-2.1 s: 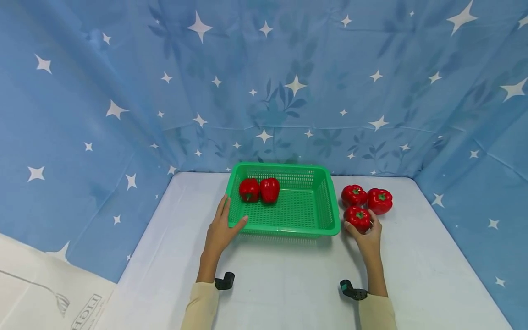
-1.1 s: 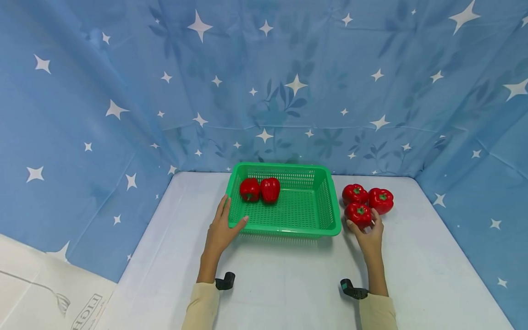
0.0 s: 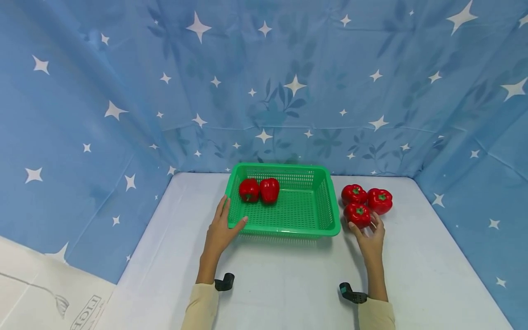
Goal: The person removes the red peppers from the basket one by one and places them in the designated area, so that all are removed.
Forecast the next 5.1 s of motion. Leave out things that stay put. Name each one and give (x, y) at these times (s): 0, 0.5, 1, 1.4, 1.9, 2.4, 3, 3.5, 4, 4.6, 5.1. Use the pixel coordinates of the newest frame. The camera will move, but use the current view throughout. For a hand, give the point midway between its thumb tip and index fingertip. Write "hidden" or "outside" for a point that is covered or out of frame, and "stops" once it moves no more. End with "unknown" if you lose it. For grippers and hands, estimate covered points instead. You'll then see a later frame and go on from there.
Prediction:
right hand: (367, 217) (370, 219) (374, 219) (375, 208) (357, 187) (327, 177) (301, 179) (291, 183) (280, 186) (276, 186) (274, 187)

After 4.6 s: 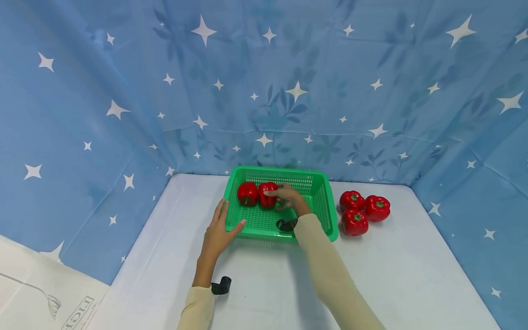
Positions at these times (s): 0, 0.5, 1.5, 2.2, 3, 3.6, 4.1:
red bell pepper: (268, 194) (268, 195) (268, 194) (273, 192) (275, 184) (281, 187) (292, 191)
right hand: (275, 189) (273, 190) (273, 192) (276, 189) (279, 179) (284, 183) (295, 186)

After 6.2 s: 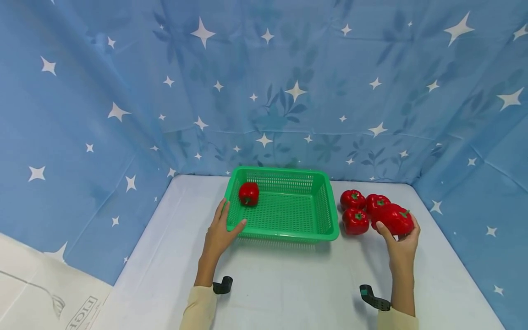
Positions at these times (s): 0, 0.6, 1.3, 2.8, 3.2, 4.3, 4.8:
red bell pepper: (393, 221) (389, 231) (384, 229) stops
right hand: (399, 218) (395, 230) (389, 229) (388, 230) (387, 229) (389, 232) (392, 231)

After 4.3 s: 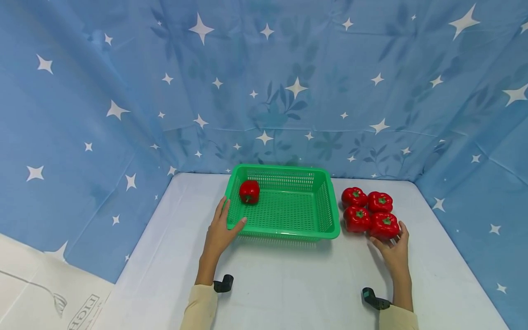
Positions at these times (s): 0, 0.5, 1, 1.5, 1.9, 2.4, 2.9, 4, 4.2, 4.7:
right hand: (391, 230) (394, 230) (403, 222) (398, 195) (369, 175) (328, 165) (294, 167) (267, 182) (264, 185) (260, 190)

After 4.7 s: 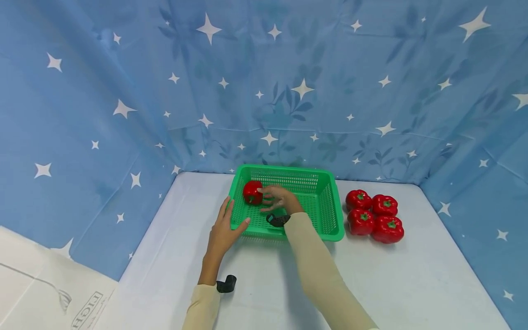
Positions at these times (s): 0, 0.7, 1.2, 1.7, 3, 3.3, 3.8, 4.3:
red bell pepper: (253, 192) (253, 192) (252, 193) (252, 194) (266, 186) (270, 183) (282, 178) (300, 174)
right hand: (264, 190) (261, 190) (258, 189) (263, 188) (269, 182) (275, 177) (292, 171) (308, 167)

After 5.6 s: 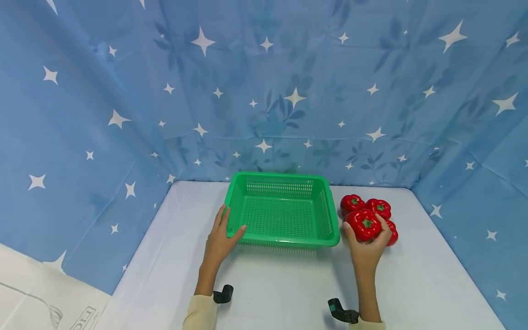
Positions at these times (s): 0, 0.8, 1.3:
red bell pepper: (364, 225) (366, 252) (363, 248)
right hand: (366, 220) (369, 247) (366, 244)

